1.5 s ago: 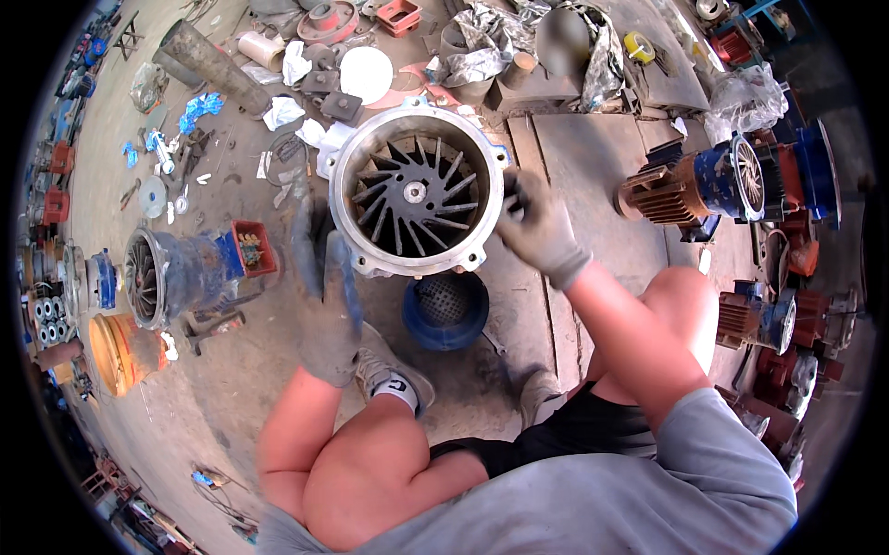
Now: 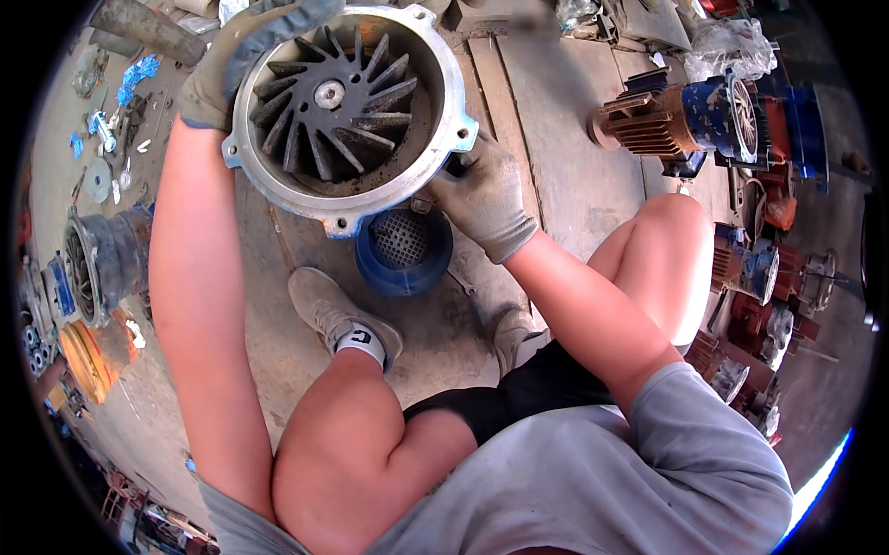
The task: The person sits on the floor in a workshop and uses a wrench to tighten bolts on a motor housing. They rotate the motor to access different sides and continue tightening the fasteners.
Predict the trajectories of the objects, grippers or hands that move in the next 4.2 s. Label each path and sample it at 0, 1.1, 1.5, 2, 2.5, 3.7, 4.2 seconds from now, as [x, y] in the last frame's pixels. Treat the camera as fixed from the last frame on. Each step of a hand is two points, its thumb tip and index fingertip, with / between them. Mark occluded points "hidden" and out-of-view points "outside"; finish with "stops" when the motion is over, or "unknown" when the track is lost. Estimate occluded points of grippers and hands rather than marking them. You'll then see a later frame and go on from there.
rusty motor with silver impeller housing: [347, 118] [352, 112] [351, 111] [356, 109] [353, 111] [355, 113] [369, 113]
left hand: [287, 15]/[311, 1] [323, 2]/outside [311, 4]/outside [329, 3]/outside [317, 3]/outside outside/[355, 1] [214, 107]/[189, 99]

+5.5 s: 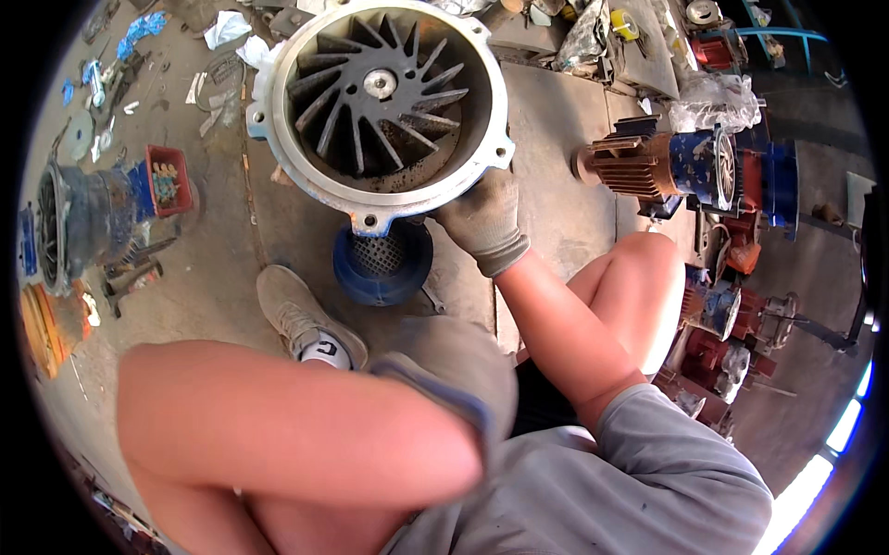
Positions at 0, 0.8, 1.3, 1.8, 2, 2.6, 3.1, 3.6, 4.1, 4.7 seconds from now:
rusty motor with silver impeller housing: [381, 108] [363, 109] [359, 111] [368, 115] [362, 115] [354, 114] [419, 130] [412, 135] [392, 129] [374, 126]
blue fan cover with mesh: [382, 259] [382, 259] [382, 259] [357, 267] [295, 275] [198, 308] stops
T-handle socket wrench: hidden hidden hidden hidden hidden hidden [611, 310] [574, 308] [639, 272] [558, 181]
left hand: [361, 440]/[359, 429] [363, 311]/[362, 306] [348, 257]/[330, 222] [309, 256]/[304, 255] [255, 279]/[258, 279] [217, 341]/[222, 342] [310, 80]/outside [450, 99]/[447, 4] [502, 27]/[439, 3] [537, 143]/[556, 134]
right hand: [422, 186]/[432, 149] [425, 178]/[442, 165] [421, 181]/[438, 165] [420, 187]/[433, 154] [421, 191]/[432, 163] [420, 188]/[438, 157] [610, 306]/[610, 308] [559, 315]/[556, 322] [684, 296]/[655, 279] [707, 231]/[680, 199]

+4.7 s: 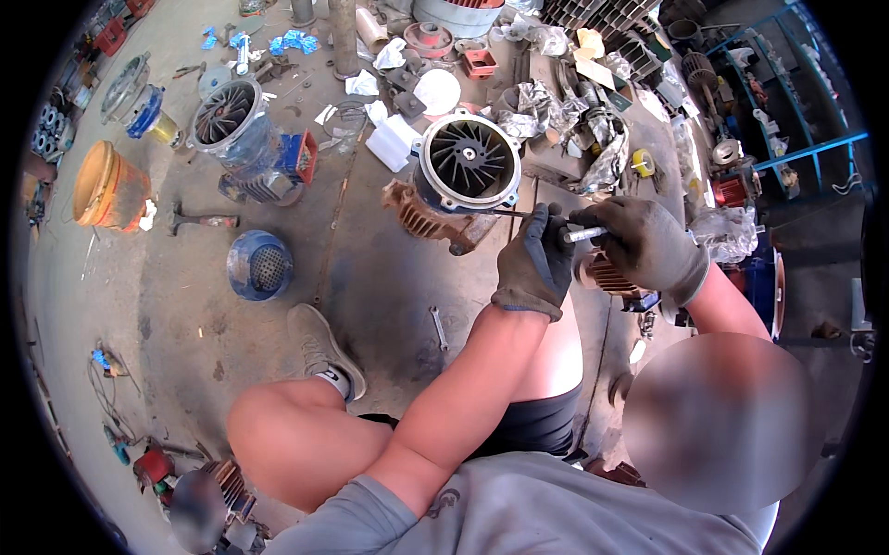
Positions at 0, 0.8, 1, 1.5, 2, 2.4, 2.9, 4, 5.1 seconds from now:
left hand: [532, 208]/[543, 207] [523, 199]/[532, 188] [519, 194]/[526, 187] [526, 201]/[519, 186] [520, 199]/[529, 183] [530, 192]/[546, 192] [530, 188]/[548, 187] [534, 189]/[549, 173] [532, 188]/[544, 181]
right hand: [607, 240]/[584, 216] [554, 219]/[545, 181] [596, 191]/[576, 129] [583, 190]/[526, 155] [560, 208]/[542, 142] [570, 192]/[570, 133] [591, 199]/[552, 149] [592, 176]/[601, 112] [595, 204]/[598, 185]

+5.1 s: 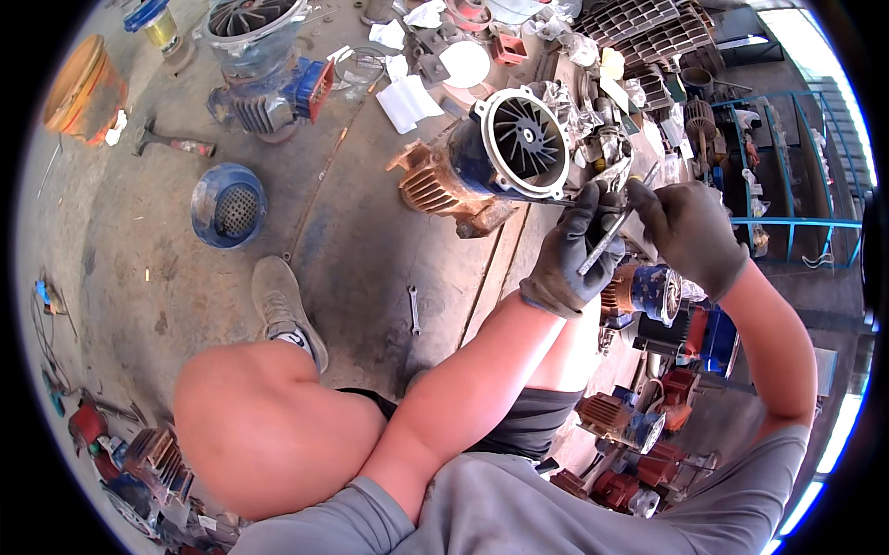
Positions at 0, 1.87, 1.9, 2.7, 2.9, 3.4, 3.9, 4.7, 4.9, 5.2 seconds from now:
rusty motor with silver impeller housing: [479, 164] [479, 164] [479, 164] [479, 164] [476, 160] [473, 162] [444, 167] stops
T-handle socket wrench: [578, 205] [579, 207] [577, 207] [579, 208] [561, 201] [493, 142] [518, 131] [519, 111] stops
left hand: [583, 188]/[598, 185] [580, 194]/[596, 199] [583, 194]/[599, 200] [420, 154]/[402, 132] [416, 176]/[403, 154] [445, 174]/[428, 139] [556, 146]/[556, 113] [546, 109]/[536, 57] [557, 121]/[551, 81] [555, 116]/[551, 83]
right hand: [643, 222]/[647, 204] [625, 197]/[627, 220] [630, 199]/[632, 212] [614, 211]/[607, 212] [647, 214]/[617, 192] [567, 138]/[526, 123] [584, 89]/[507, 2] [584, 83]/[541, 27] [582, 101]/[561, 39] [570, 90]/[493, 24]

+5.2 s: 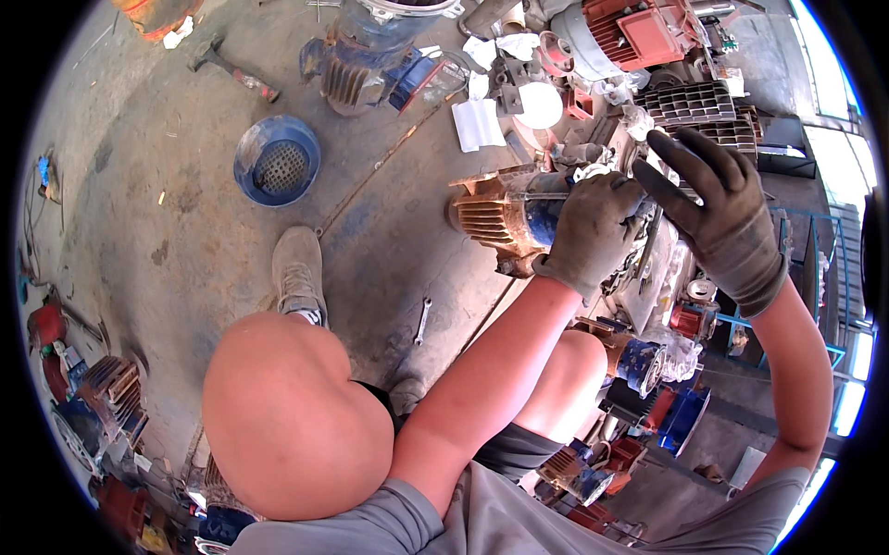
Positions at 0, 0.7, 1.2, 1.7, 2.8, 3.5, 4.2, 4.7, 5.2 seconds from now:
rusty motor with silver impeller housing: [532, 215] [532, 215] [532, 215] [532, 215] [538, 215] [533, 214] [536, 214] [577, 214] [591, 216]
T-handle socket wrench: [622, 201] [624, 202] [632, 196] [633, 200] [600, 166] [617, 174] [620, 178] [697, 89] [699, 273]
left hand: [637, 208]/[647, 182] [626, 204]/[644, 170] [631, 211]/[640, 180] [630, 203]/[637, 174] [595, 203]/[561, 153] [589, 204]/[573, 148] [585, 204]/[567, 154] [599, 231]/[567, 181] [591, 209]/[607, 161]
right hand: [667, 202]/[648, 135] [682, 180]/[680, 119] [688, 180]/[676, 118] [641, 183]/[650, 203] [621, 174]/[598, 151] [694, 156]/[631, 164] [645, 197]/[639, 146] [705, 117]/[699, 107] [719, 287]/[717, 280]

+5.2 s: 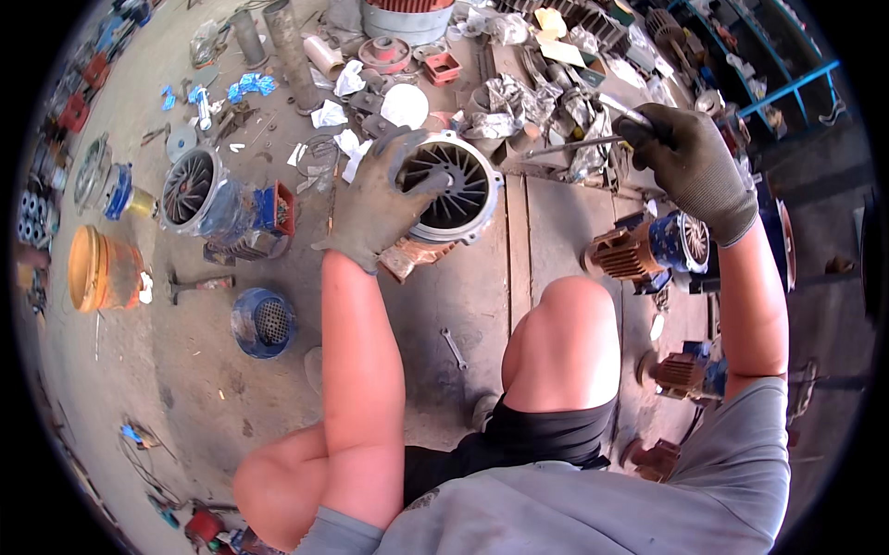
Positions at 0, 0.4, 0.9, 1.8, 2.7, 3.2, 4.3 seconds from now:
T-handle socket wrench: [594, 139] [543, 198] [522, 191] [504, 169] [535, 160] [560, 165] [533, 167]
left hand: [441, 186]/[420, 135] [438, 208]/[442, 154] [442, 197]/[436, 142] [499, 189]/[504, 165] [513, 188]/[511, 174] [519, 190]/[526, 181] [520, 193]/[506, 164]
right hand: [630, 130]/[627, 123] [564, 198]/[565, 187] [541, 188]/[538, 179] [535, 172]/[516, 152] [540, 182]/[586, 107] [594, 136]/[562, 97] [583, 147]/[559, 113]

